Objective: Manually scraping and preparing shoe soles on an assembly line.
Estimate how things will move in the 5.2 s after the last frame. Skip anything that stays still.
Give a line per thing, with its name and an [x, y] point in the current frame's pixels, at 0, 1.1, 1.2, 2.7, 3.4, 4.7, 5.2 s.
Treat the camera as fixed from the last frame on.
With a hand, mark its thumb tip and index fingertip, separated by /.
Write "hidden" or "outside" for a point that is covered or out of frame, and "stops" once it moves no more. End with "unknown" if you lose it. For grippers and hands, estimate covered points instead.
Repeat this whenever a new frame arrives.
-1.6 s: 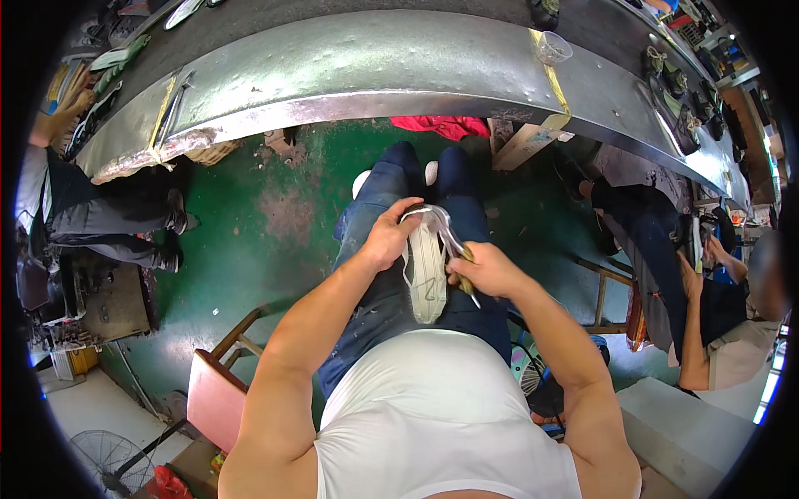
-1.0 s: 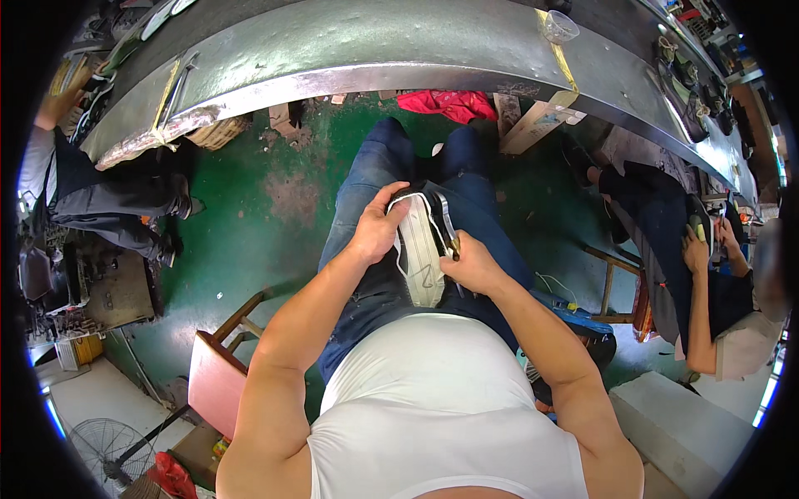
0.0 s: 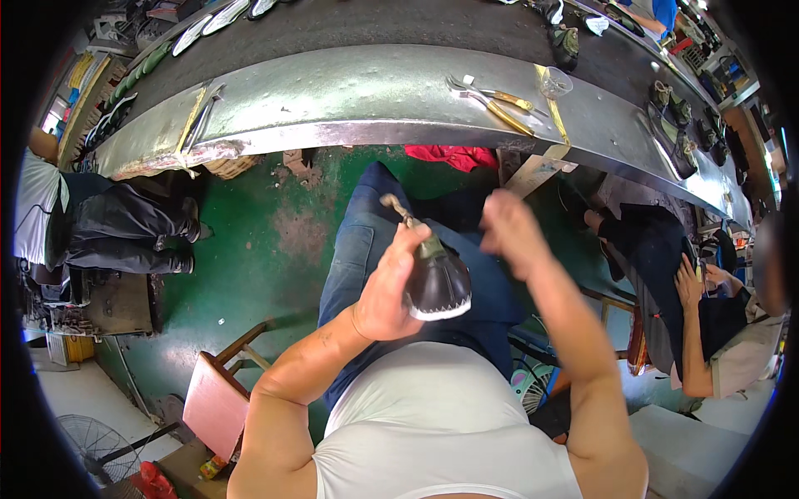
left hand: [439, 292]/[412, 242] [405, 239]/[438, 246] [405, 239]/[439, 246] [406, 239]/[433, 248] [423, 239]/[439, 244] [428, 232]/[448, 241] [420, 229]/[441, 237]
right hand: [483, 203]/[482, 205] [457, 236]/[432, 256] [458, 236]/[432, 256] [449, 259]/[437, 271] [464, 268]/[451, 277] [471, 264]/[457, 277] [441, 303]/[435, 253]

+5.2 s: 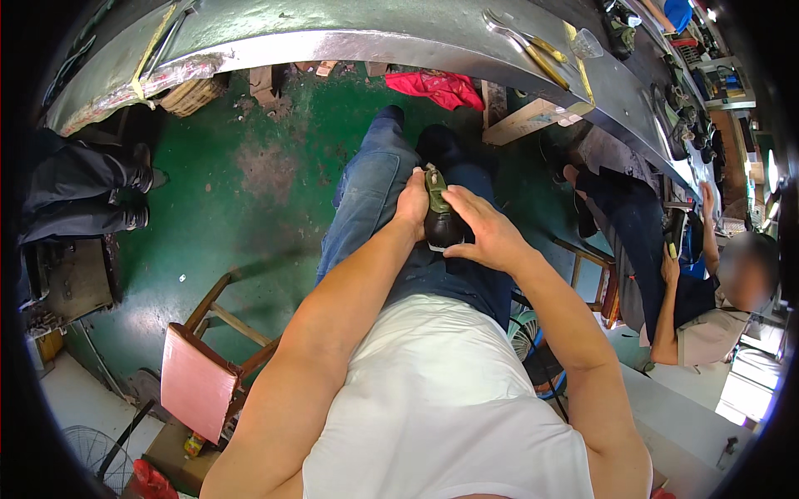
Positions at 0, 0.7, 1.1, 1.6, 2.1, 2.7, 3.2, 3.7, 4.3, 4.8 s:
black shoe upper on green last: [441, 215] [431, 196] [469, 174] [449, 221] [448, 230] [468, 237] [457, 238] [449, 236] [459, 241] [449, 240]
yellow-handled lasting pliers: [527, 45] [527, 45] [527, 45] [518, 43] [505, 222] [500, 250] [479, 255] [472, 248] [480, 265] [489, 239]
left hand: [418, 167]/[440, 177] [413, 156]/[442, 166] [469, 218]/[432, 140] [437, 200]/[432, 202] [430, 244]/[444, 218] [455, 244]/[438, 224] [460, 162]/[474, 193] [445, 226]/[433, 195] [449, 252]/[455, 218] [452, 214]/[457, 226]
right hand: [450, 250]/[449, 195] [438, 219]/[439, 173] [479, 173]/[474, 118] [516, 53]/[533, 35] [508, 246]/[502, 238] [506, 271]/[511, 267] [496, 274]/[496, 266] [484, 267]/[487, 259] [486, 283]/[488, 286] [491, 259]/[495, 263]

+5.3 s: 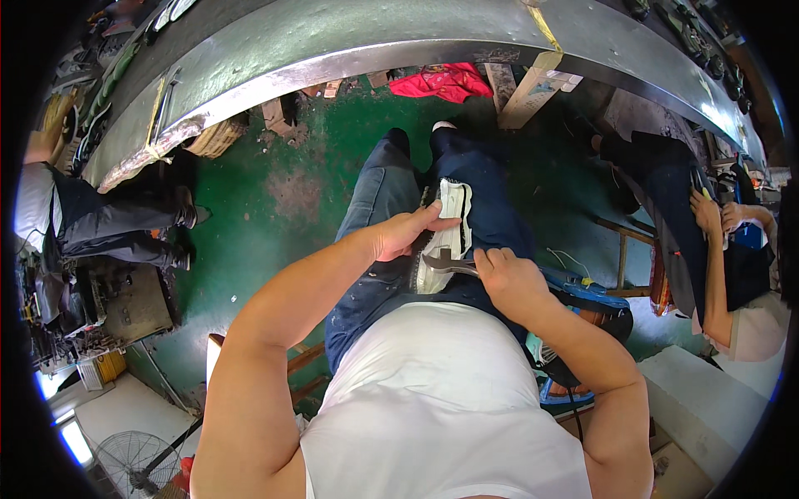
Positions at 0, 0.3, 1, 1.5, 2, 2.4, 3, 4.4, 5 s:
black shoe upper on green last: [443, 237] [450, 240] [448, 238] [448, 231] [437, 191] [454, 218] [464, 225] [460, 221] [456, 223]
yellow-handled lasting pliers: [464, 266] [481, 287] [461, 251] [461, 275] [522, 253] [498, 260] [491, 235] [504, 227] [488, 194]
left hand: [438, 199]/[460, 224] [447, 248]/[458, 218] [435, 269]/[425, 230] [438, 287]/[423, 225] [442, 182]/[429, 146] [434, 234]/[437, 227] [440, 229]/[444, 216] [455, 221]/[462, 189] [453, 229]/[464, 199]
right hand: [487, 279]/[483, 255] [488, 295]/[481, 304] [463, 267]/[477, 277] [463, 283]/[476, 283] [515, 268]/[509, 269] [502, 284]/[502, 278] [503, 261]/[517, 261] [507, 242]/[504, 252] [491, 201]/[503, 222]

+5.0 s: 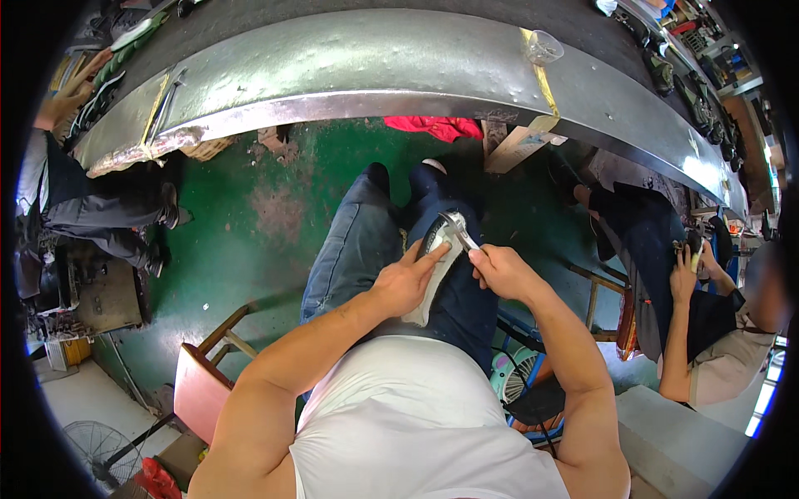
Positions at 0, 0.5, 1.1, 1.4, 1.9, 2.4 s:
black shoe upper on green last: [433, 267] [439, 264] [433, 266] [436, 266] [427, 256] [392, 99]
yellow-handled lasting pliers: [467, 242] [457, 250] [450, 272] [452, 262] [475, 262] [446, 319]
left hand: [430, 272]/[444, 244] [434, 268]/[415, 237] [420, 304]/[410, 253] [420, 305]/[412, 254] [427, 265]/[413, 243] [343, 77]/[417, 86]
right hand: [470, 250]/[478, 270] [457, 270]/[471, 274] [457, 293]/[467, 294] [452, 279]/[464, 284] [478, 262]/[470, 283] [459, 323]/[470, 301]

